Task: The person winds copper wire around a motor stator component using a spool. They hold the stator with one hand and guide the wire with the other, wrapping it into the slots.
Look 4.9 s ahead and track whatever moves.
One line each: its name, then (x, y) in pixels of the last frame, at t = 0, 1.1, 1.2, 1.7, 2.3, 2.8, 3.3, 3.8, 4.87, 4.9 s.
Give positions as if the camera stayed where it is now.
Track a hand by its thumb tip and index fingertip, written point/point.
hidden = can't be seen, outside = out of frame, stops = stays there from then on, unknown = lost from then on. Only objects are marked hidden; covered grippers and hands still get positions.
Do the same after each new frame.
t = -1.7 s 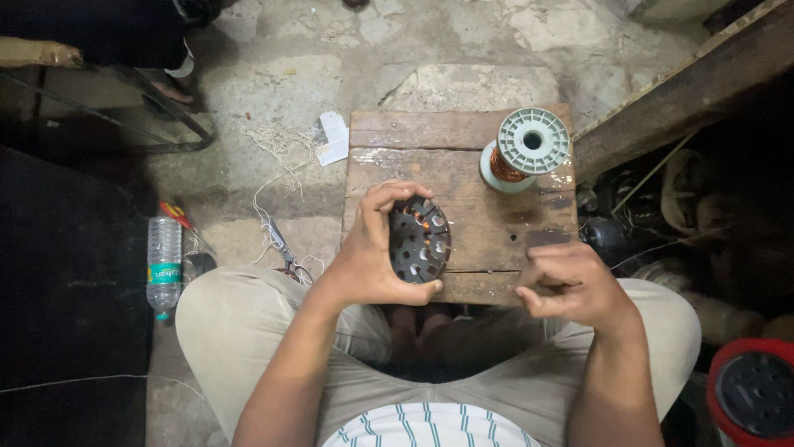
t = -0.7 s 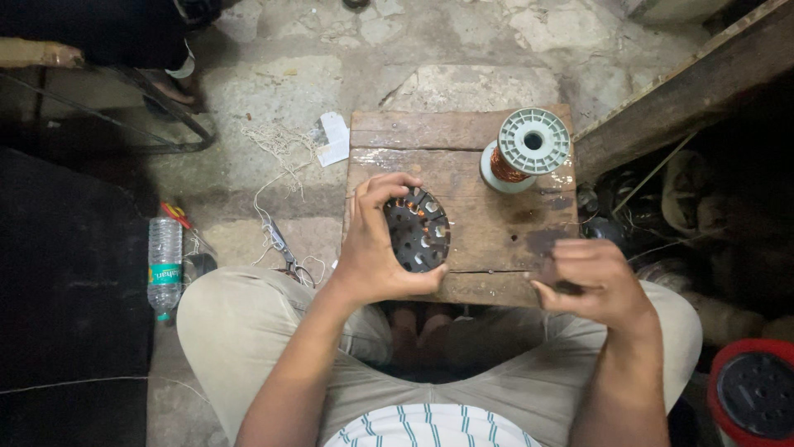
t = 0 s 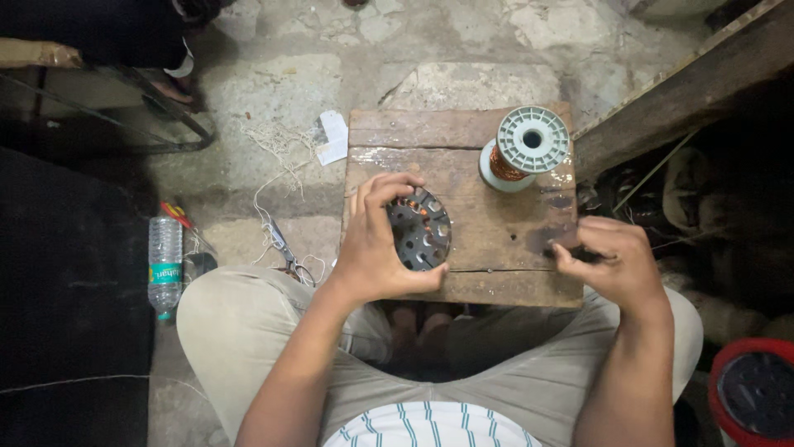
round slotted metal motor stator: (417, 230) (427, 246) (428, 247) (429, 244) (418, 237) (425, 244) stops
left hand: (443, 265)/(409, 187) (439, 287)/(425, 210) (440, 286)/(428, 211) (448, 282)/(434, 209) (437, 278)/(410, 196) (441, 284)/(423, 209) (441, 285)/(425, 208) (445, 283)/(428, 205) stops
right hand: (552, 250)/(564, 243) (467, 246)/(466, 238) (466, 241)/(465, 231) (478, 246)/(476, 238) (500, 274)/(519, 270) (459, 259)/(460, 237) (466, 238)/(468, 235) (472, 248)/(475, 246) (500, 232)/(505, 226) (500, 237)/(506, 231)

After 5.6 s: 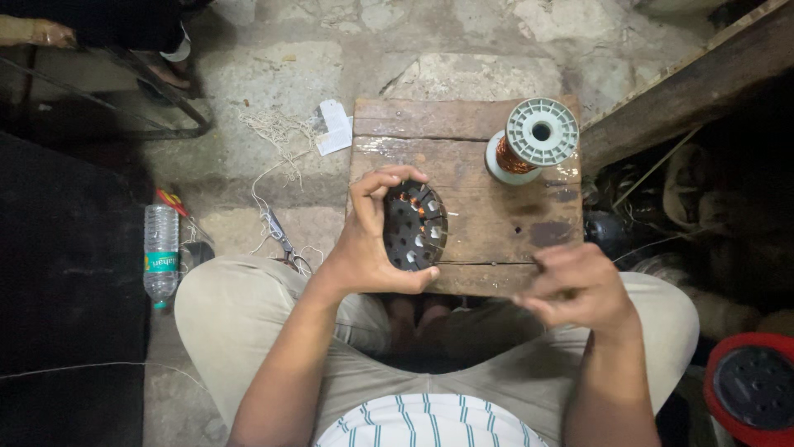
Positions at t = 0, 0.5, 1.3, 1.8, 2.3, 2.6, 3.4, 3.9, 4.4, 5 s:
round slotted metal motor stator: (414, 227) (425, 231) (430, 238) stops
left hand: (438, 271)/(398, 179) (440, 276)/(417, 193) (445, 277)/(427, 200) (442, 283)/(423, 204) (444, 282)/(431, 206) (444, 282)/(433, 204) (447, 279)/(434, 200) (442, 283)/(425, 204) stops
right hand: (525, 310)/(524, 305) (534, 339)/(531, 335) (515, 242)/(546, 197) (468, 250)/(469, 245) (469, 240)/(470, 234) (472, 244)/(472, 233) (485, 257)/(481, 258) (480, 260)/(479, 250) (507, 209)/(499, 209) (496, 246)/(489, 248)

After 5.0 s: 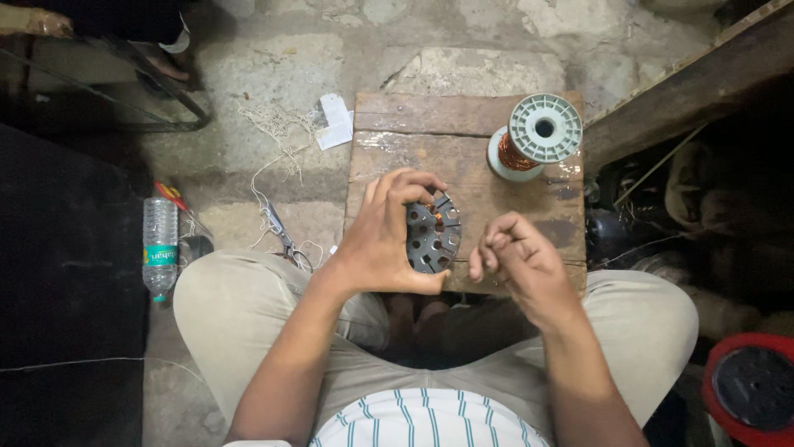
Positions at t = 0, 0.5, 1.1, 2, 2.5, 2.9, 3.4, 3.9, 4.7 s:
right hand: (497, 239)/(489, 241) (519, 215)/(513, 218) (540, 222)/(537, 208) (477, 226)/(482, 219) (477, 233)/(484, 227) (497, 279)/(497, 263) (504, 214)/(512, 204) (528, 227)/(542, 225) (519, 258)/(521, 245)

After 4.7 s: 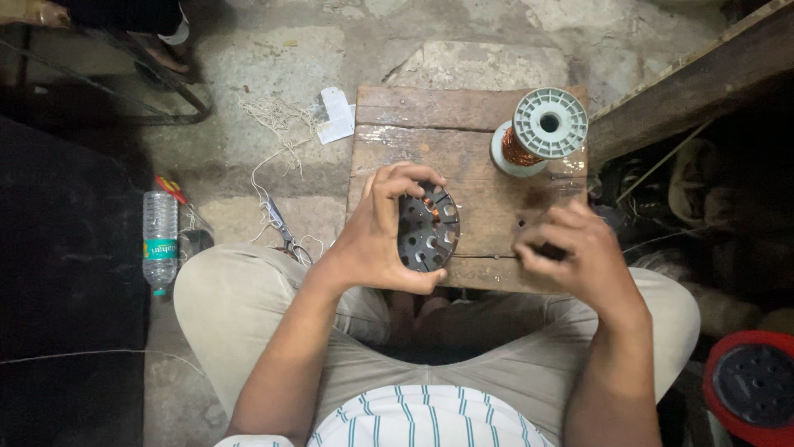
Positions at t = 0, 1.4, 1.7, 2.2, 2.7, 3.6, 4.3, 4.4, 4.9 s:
right hand: (520, 255)/(522, 242) (561, 291)/(555, 282) (625, 213)/(623, 219) (643, 207)/(644, 218) (655, 263)/(653, 261) (626, 388)/(622, 380) (604, 386)/(604, 382) (602, 400)/(601, 395) (647, 316)/(652, 309)

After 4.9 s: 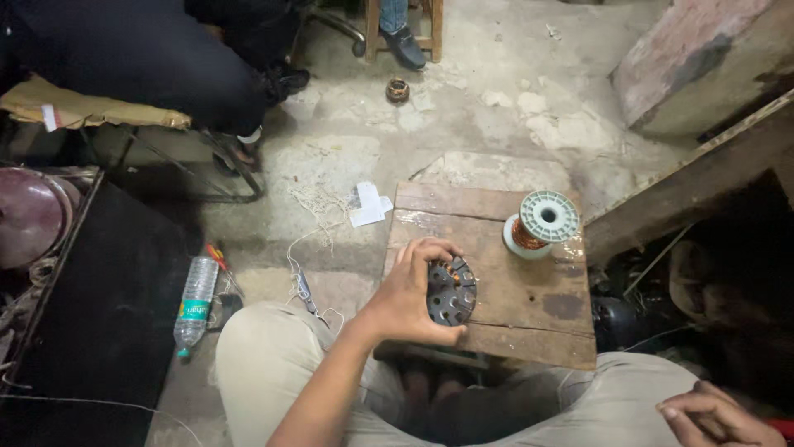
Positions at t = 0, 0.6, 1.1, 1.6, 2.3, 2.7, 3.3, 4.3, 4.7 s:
round slotted metal motor stator: (448, 292) (448, 301) (446, 298) (426, 291) (435, 290) (442, 293) stops
left hand: (459, 328)/(445, 256) (457, 337)/(461, 269) (462, 334)/(466, 274) (456, 333)/(463, 278) (464, 340)/(464, 278) (460, 326)/(455, 258) stops
right hand: (665, 406)/(668, 398) (649, 353)/(646, 344) (651, 372)/(653, 372) (622, 378)/(621, 371) outside/(513, 432) (475, 310)/(480, 298) (490, 310)/(495, 306) (534, 321)/(546, 320) (542, 344)/(545, 339)

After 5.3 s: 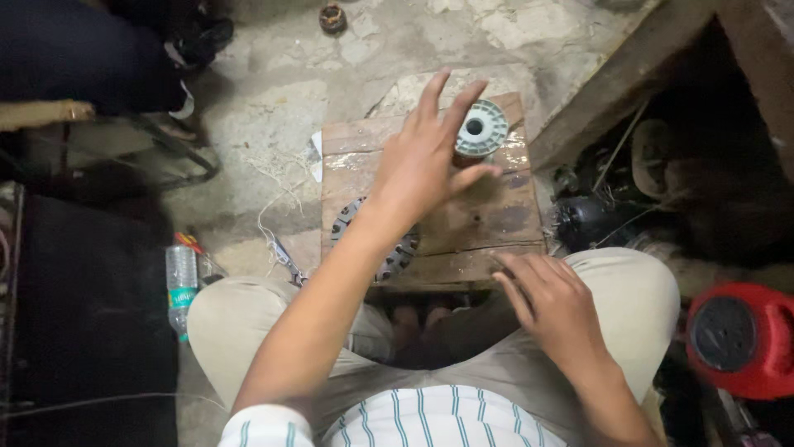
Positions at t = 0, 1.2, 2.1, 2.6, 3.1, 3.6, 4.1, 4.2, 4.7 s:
spool of copper wire: (471, 135) (402, 226) (427, 303) (433, 289) (445, 323) (447, 342) (439, 290) (425, 280) (408, 353)
left hand: (496, 178)/(478, 84) (382, 238)/(351, 196) (448, 362)/(424, 266) (421, 317)/(403, 250) (416, 322)/(416, 276) (451, 375)/(439, 300) (448, 322)/(404, 251) (452, 313)/(402, 250) (413, 366)/(401, 302)
right hand: (500, 280)/(501, 255) (410, 302)/(413, 301) (484, 341)/(470, 334) (415, 361)/(427, 363) (398, 332)/(404, 303) (508, 279)/(506, 287) (432, 340)/(426, 342) (435, 336)/(428, 334) (416, 292)/(414, 285)

